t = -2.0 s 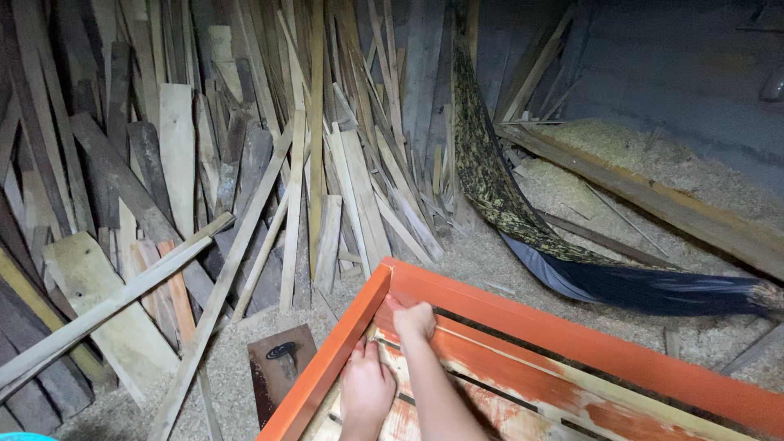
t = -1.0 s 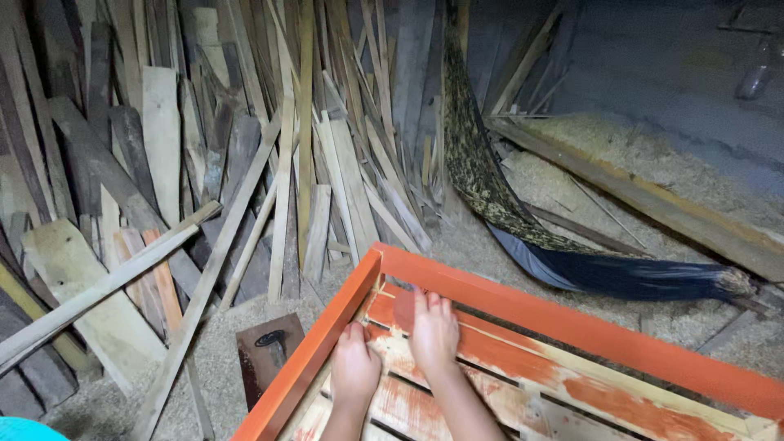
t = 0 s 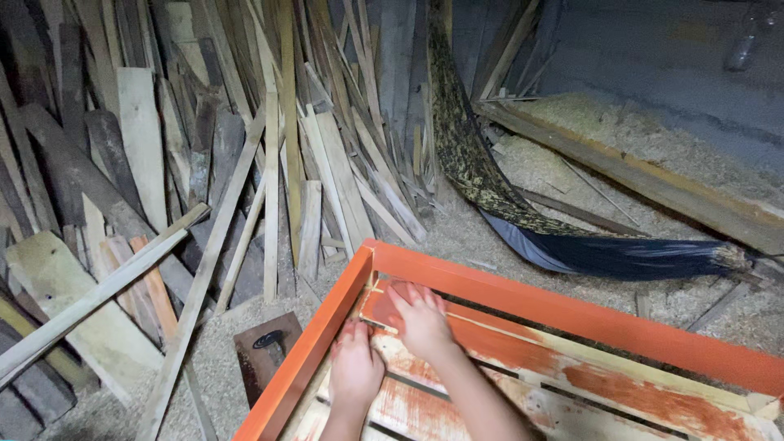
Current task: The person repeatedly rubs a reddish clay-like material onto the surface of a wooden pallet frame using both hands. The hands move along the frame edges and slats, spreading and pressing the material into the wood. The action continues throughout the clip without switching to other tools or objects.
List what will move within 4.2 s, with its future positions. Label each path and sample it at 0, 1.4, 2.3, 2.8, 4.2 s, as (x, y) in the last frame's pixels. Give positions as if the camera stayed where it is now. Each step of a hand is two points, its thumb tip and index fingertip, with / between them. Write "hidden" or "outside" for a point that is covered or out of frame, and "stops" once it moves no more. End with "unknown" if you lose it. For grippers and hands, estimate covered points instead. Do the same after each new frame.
reddish stained rag: (397, 303) (477, 338) (568, 355) (618, 372) (644, 391)
left hand: (368, 345)/(362, 325) (459, 350)/(446, 321) (475, 369)/(461, 340) (496, 370)/(481, 339) (562, 394)/(552, 365)
right hand: (389, 317)/(388, 287) (471, 345)/(481, 312) (551, 357)/(561, 337) (609, 373)/(615, 349) (649, 408)/(649, 373)

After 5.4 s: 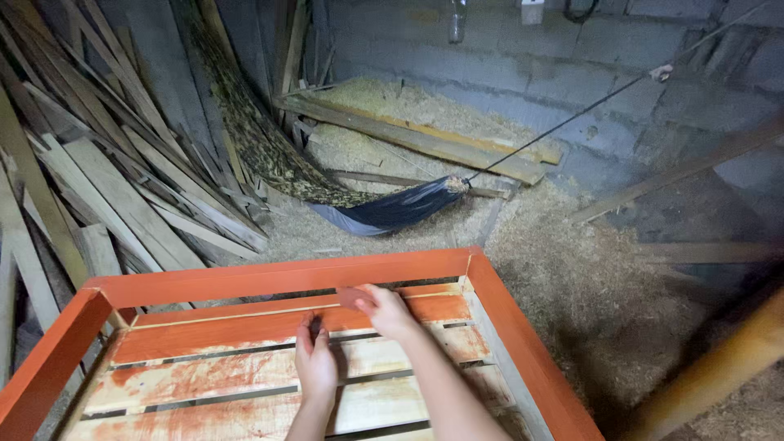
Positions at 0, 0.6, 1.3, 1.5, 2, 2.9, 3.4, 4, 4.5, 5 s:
reddish stained rag: (356, 298) (404, 327) (435, 312) (444, 311) (448, 301) (450, 303) (430, 307) (448, 299) (436, 294) (439, 296)
left hand: (323, 325)/(319, 305) (395, 309)/(394, 302) (435, 293)/(428, 286) (444, 294)/(433, 291) (447, 281)/(426, 275) (457, 291)/(448, 278) (441, 297)/(426, 297) (447, 280)/(416, 274) (447, 285)/(422, 288) (443, 289)/(418, 286)
right hand: (353, 302)/(351, 288) (412, 327)/(421, 296) (469, 265)/(458, 253) (469, 279)/(455, 264) (481, 284)/(462, 268) (488, 291)/(466, 270) (504, 278)/(486, 260) (490, 281)/(474, 265) (502, 283)/(487, 264) (507, 286)/(488, 267)

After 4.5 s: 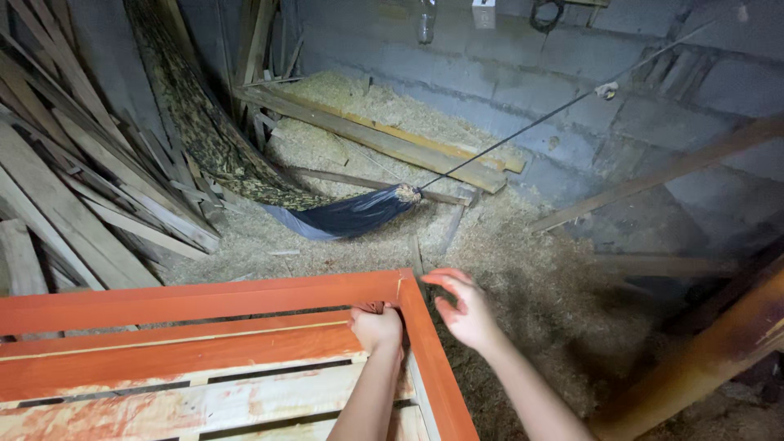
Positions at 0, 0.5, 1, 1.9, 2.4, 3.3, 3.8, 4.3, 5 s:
reddish stained rag: (377, 310) (380, 312) (385, 318) (357, 327) (346, 342) (362, 322) (354, 329) (273, 340) (375, 323)
left hand: (389, 300)/(363, 303) (385, 305)/(359, 300) (392, 314)/(370, 309) (357, 326)/(334, 311) (339, 353)/(325, 330) (230, 378)/(222, 354) (256, 377)/(245, 344) (238, 378)/(229, 350) (206, 380)/(189, 356)
right hand: (443, 302)/(426, 281) (448, 306)/(427, 285) (436, 319)/(422, 292) (391, 302)/(379, 271) (356, 358)/(373, 320) (348, 334)/(359, 308) (361, 327)/(358, 319) (298, 340)/(290, 321) (386, 340)/(385, 311)

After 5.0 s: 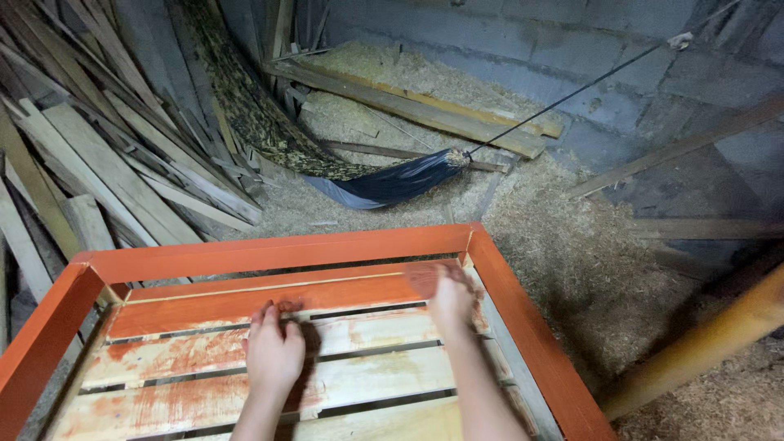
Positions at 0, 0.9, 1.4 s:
left hand: (293, 323)/(275, 303) (369, 307)/(358, 289) (364, 307)/(359, 290)
right hand: (441, 294)/(439, 268) (428, 272)/(433, 255) (433, 272)/(434, 256)

